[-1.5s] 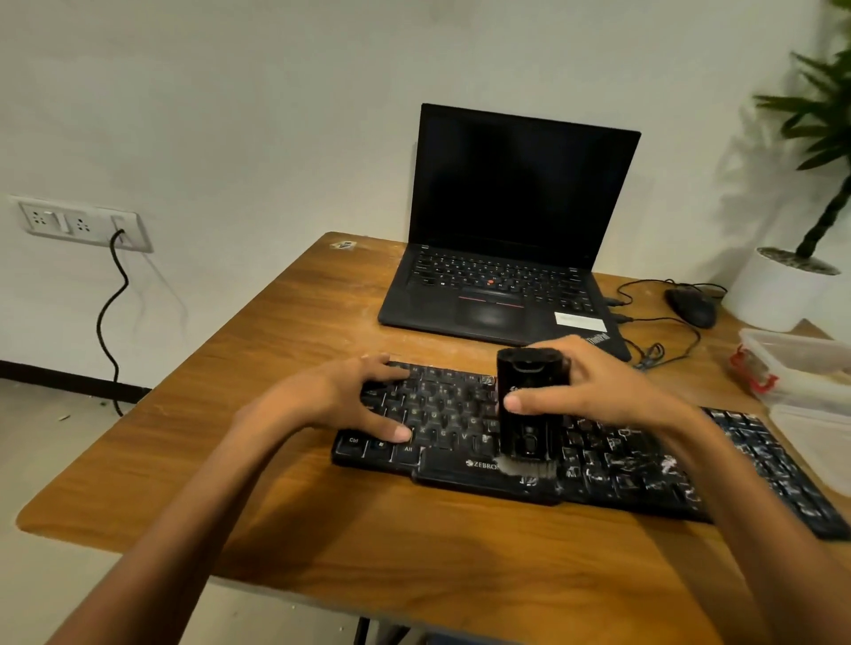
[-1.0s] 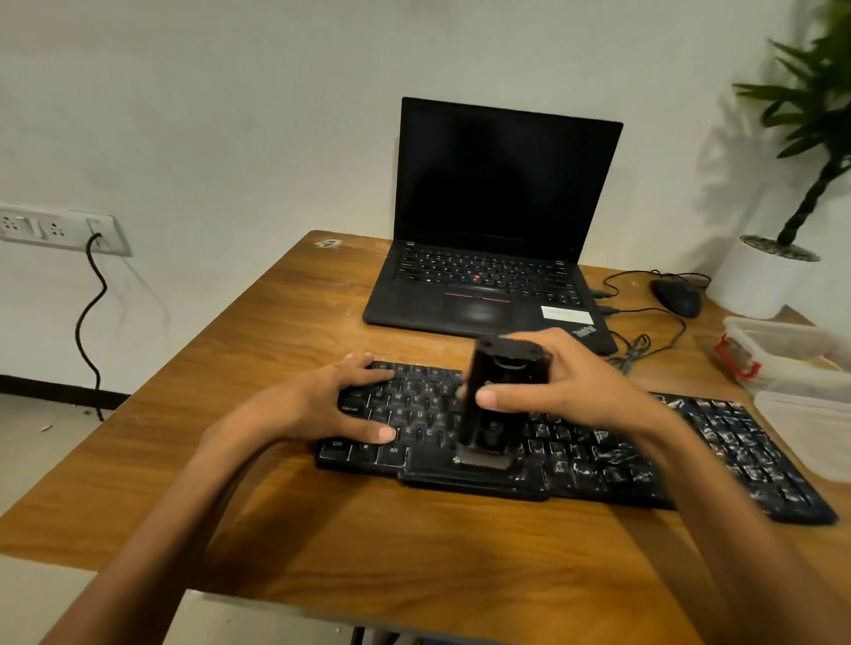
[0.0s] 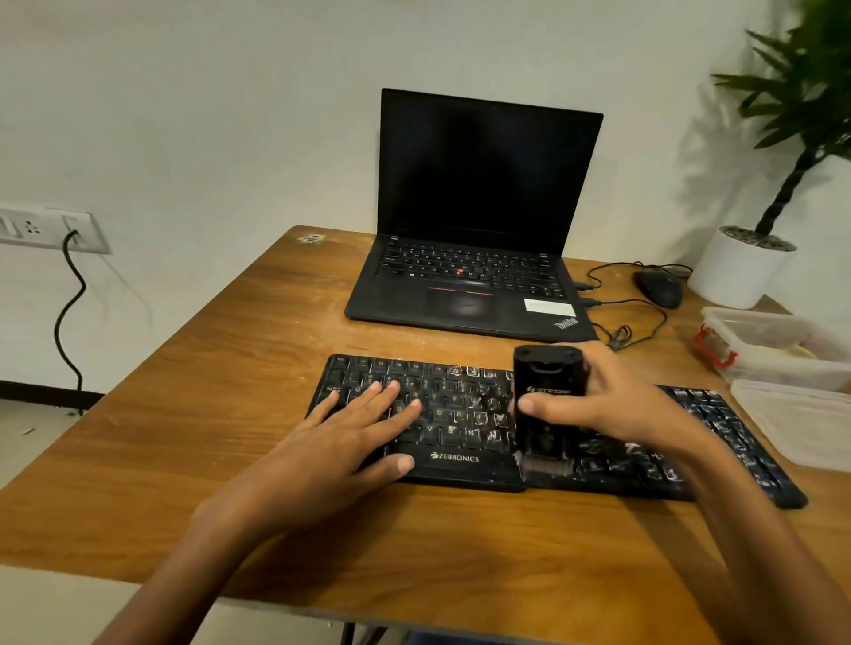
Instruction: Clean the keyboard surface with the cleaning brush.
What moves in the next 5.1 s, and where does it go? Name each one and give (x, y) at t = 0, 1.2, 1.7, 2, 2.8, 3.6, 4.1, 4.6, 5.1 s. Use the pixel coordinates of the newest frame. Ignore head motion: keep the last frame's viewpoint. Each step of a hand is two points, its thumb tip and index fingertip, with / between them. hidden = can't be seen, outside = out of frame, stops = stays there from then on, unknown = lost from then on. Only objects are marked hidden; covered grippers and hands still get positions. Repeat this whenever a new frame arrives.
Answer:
black cleaning brush: (548, 406) (536, 389) (497, 413) (551, 422) (534, 378) (460, 342) (438, 358) (491, 356) (488, 325)
left hand: (414, 462)/(433, 395) (413, 467)/(430, 386) (418, 463)/(429, 389) (419, 461)/(432, 389) (422, 461)/(431, 374) (422, 465)/(421, 364) (422, 467)/(417, 366) (422, 461)/(416, 370) (429, 475)/(434, 358)
right hand: (510, 420)/(517, 373) (517, 398)/(515, 385) (473, 430)/(461, 405) (531, 430)/(518, 411) (513, 379)/(516, 370) (430, 342)/(435, 330) (415, 368)/(421, 353) (465, 359)/(472, 349) (463, 328)/(471, 319)

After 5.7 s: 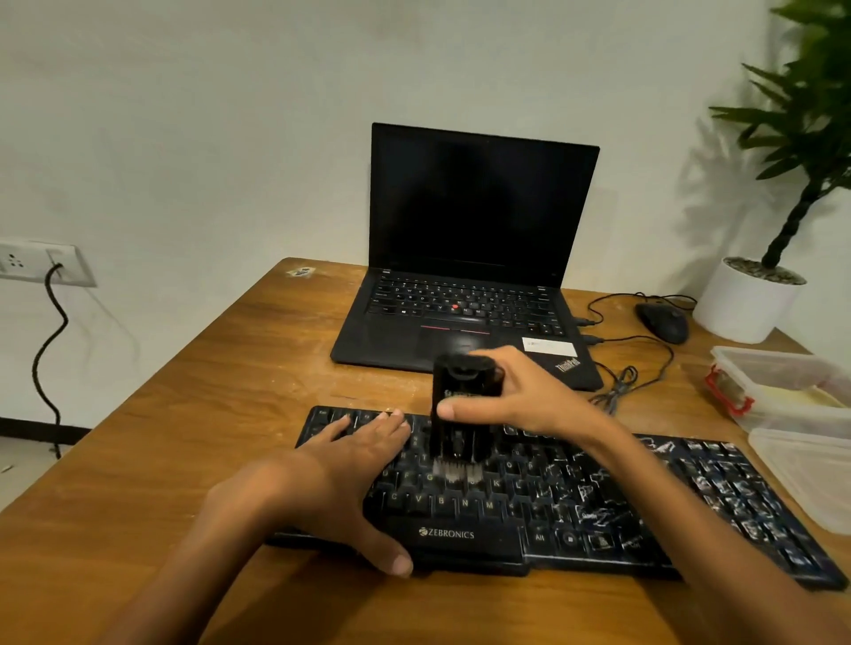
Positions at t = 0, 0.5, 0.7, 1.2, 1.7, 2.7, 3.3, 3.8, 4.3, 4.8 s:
black cleaning brush: (464, 411) (489, 368) (457, 388) (482, 370) (447, 365) (525, 386) (595, 390) (527, 379) (599, 375) (573, 401)
left hand: (416, 562)/(423, 412) (417, 557)/(422, 408) (415, 559)/(421, 413) (416, 563)/(421, 415) (418, 562)/(424, 415) (463, 534)/(461, 399) (462, 536)/(459, 401) (459, 535)/(460, 403) (465, 530)/(464, 400) (466, 532)/(468, 401)
right hand: (437, 408)/(449, 397) (458, 365)/(471, 360) (431, 395)/(441, 385) (456, 373)/(461, 362) (421, 367)/(432, 361) (503, 394)/(500, 368) (568, 386)/(566, 369) (500, 373)/(505, 361) (569, 373)/(572, 359) (540, 400)/(550, 390)

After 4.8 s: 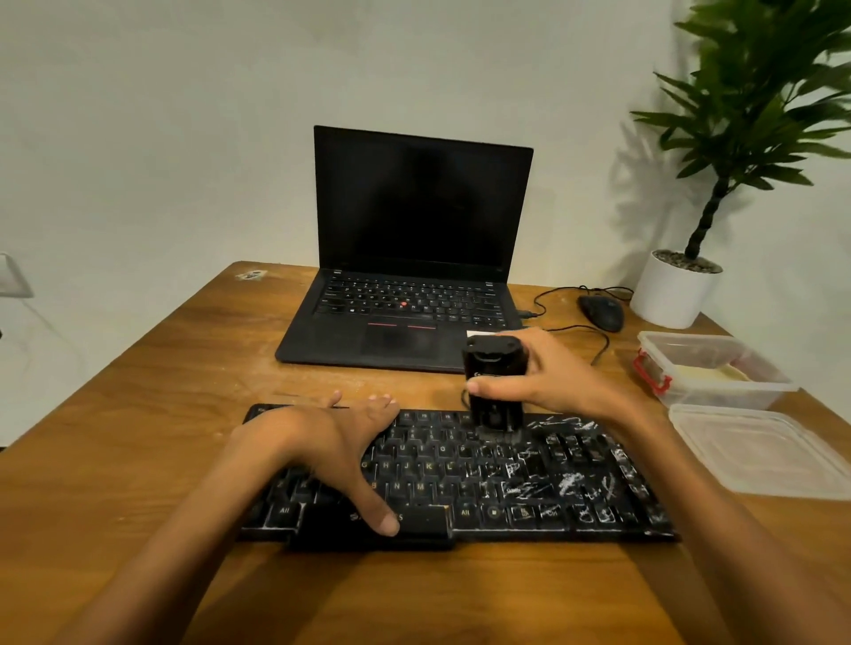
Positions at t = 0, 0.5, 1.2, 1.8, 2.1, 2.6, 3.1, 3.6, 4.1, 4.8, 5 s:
black cleaning brush: (495, 384) (429, 397) (447, 385) (495, 404) (522, 387) (523, 411) (515, 409) (508, 390) (512, 418) (490, 432) (588, 417)
left hand: (397, 514)/(407, 391) (396, 515)/(405, 396) (396, 517)/(407, 396) (435, 516)/(445, 394) (434, 520)/(446, 397) (432, 521)/(445, 401) (433, 523)/(447, 402) (432, 534)/(450, 405) (422, 556)/(439, 412) (415, 554)/(439, 415) (422, 551)/(440, 412)
right hand: (464, 385)/(476, 375) (404, 409)/(407, 396) (416, 387)/(420, 369) (472, 412)/(465, 388) (501, 403)/(493, 381) (498, 417)/(498, 402) (493, 405)/(488, 388) (483, 392)/(477, 371) (480, 423)/(480, 403) (464, 450)/(451, 423) (566, 425)/(553, 398)

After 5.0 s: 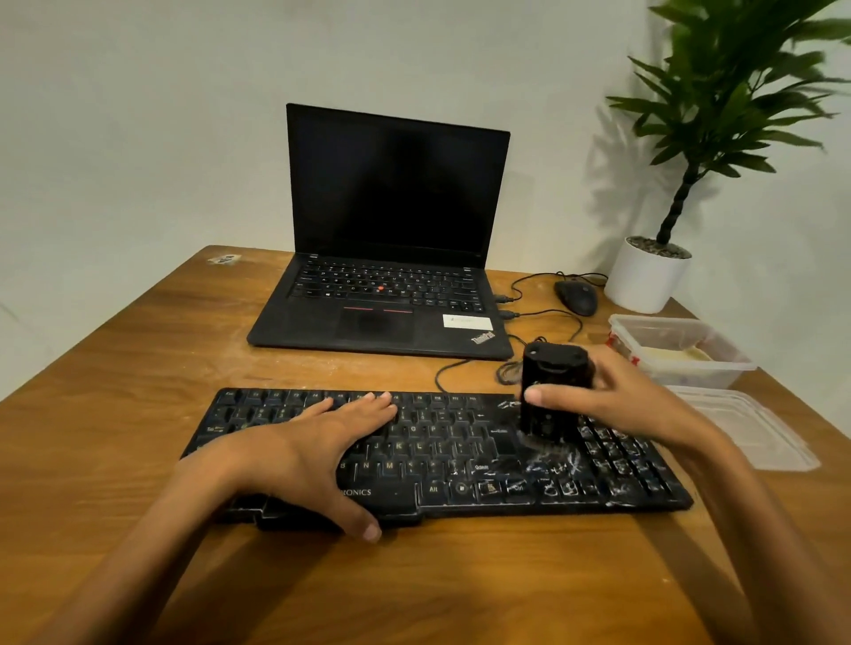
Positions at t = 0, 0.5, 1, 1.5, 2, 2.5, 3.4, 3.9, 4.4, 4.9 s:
black cleaning brush: (553, 394) (461, 410) (465, 370) (533, 395) (530, 414) (503, 382) (463, 413) (470, 425) (541, 442) (477, 415)
left hand: (390, 525)/(411, 392) (404, 511)/(422, 387) (403, 508)/(421, 389) (399, 509)/(420, 390) (399, 511)/(418, 393) (398, 511)/(417, 392) (401, 508)/(418, 393) (398, 508)/(417, 398) (396, 517)/(416, 397) (401, 520)/(416, 396)
right hand: (531, 401)/(521, 377) (437, 400)/(441, 383) (434, 378)/(434, 349) (519, 401)/(497, 371) (514, 423)/(492, 399) (472, 398)/(473, 368) (438, 426)/(431, 397) (432, 441)/(431, 412) (514, 451)/(501, 421) (448, 425)/(441, 399)

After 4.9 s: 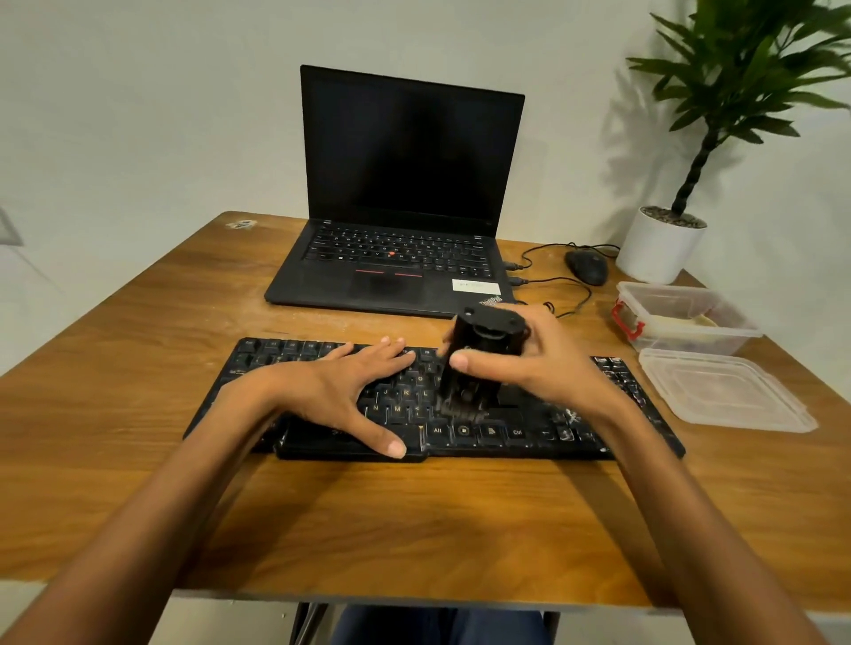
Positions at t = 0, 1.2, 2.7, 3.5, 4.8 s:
black cleaning brush: (480, 359) (468, 340) (528, 316) (545, 321) (560, 319)
left hand: (407, 450)/(424, 349) (407, 448)/(420, 333) (447, 427)/(459, 327) (504, 421)/(509, 330) (501, 421)/(502, 334)
right hand: (451, 365)/(447, 345) (441, 353)/(432, 334) (507, 306)/(507, 291) (534, 325)/(527, 307) (543, 321)/(536, 310)

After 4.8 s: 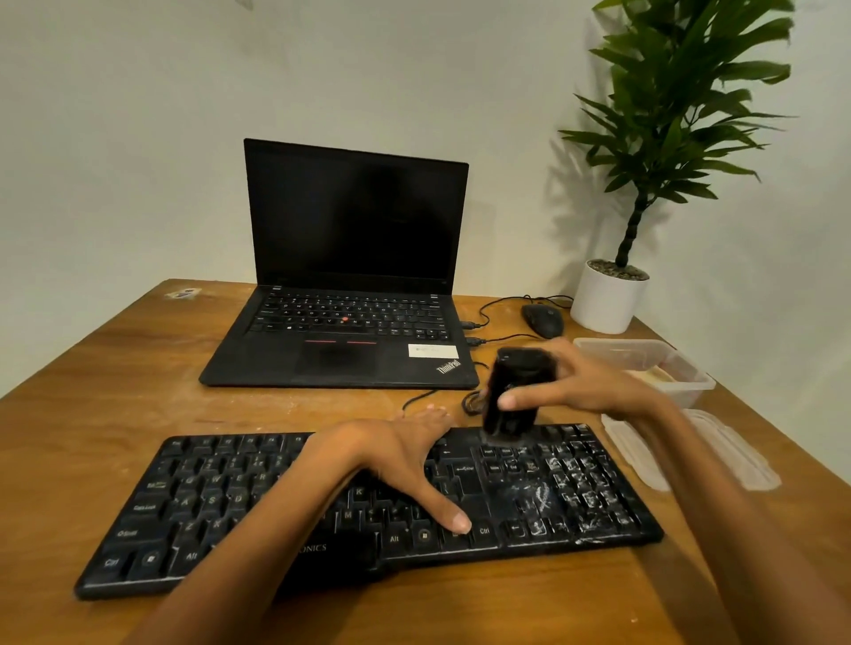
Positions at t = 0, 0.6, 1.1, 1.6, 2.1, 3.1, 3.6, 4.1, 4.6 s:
black cleaning brush: (516, 394) (527, 382) (511, 412) (543, 418) (529, 407) (502, 403) (582, 438) (537, 455) (545, 464)
left hand: (462, 514)/(460, 406) (463, 515)/(458, 409) (475, 538)/(481, 409) (467, 544)/(472, 418) stops
right hand: (497, 399)/(491, 383) (496, 372)/(501, 363) (484, 419)/(485, 400) (513, 407)/(526, 386) (496, 402)/(502, 389) (477, 406)/(484, 388) (560, 436)/(542, 411) (514, 464)/(508, 431) (516, 459)/(507, 429)

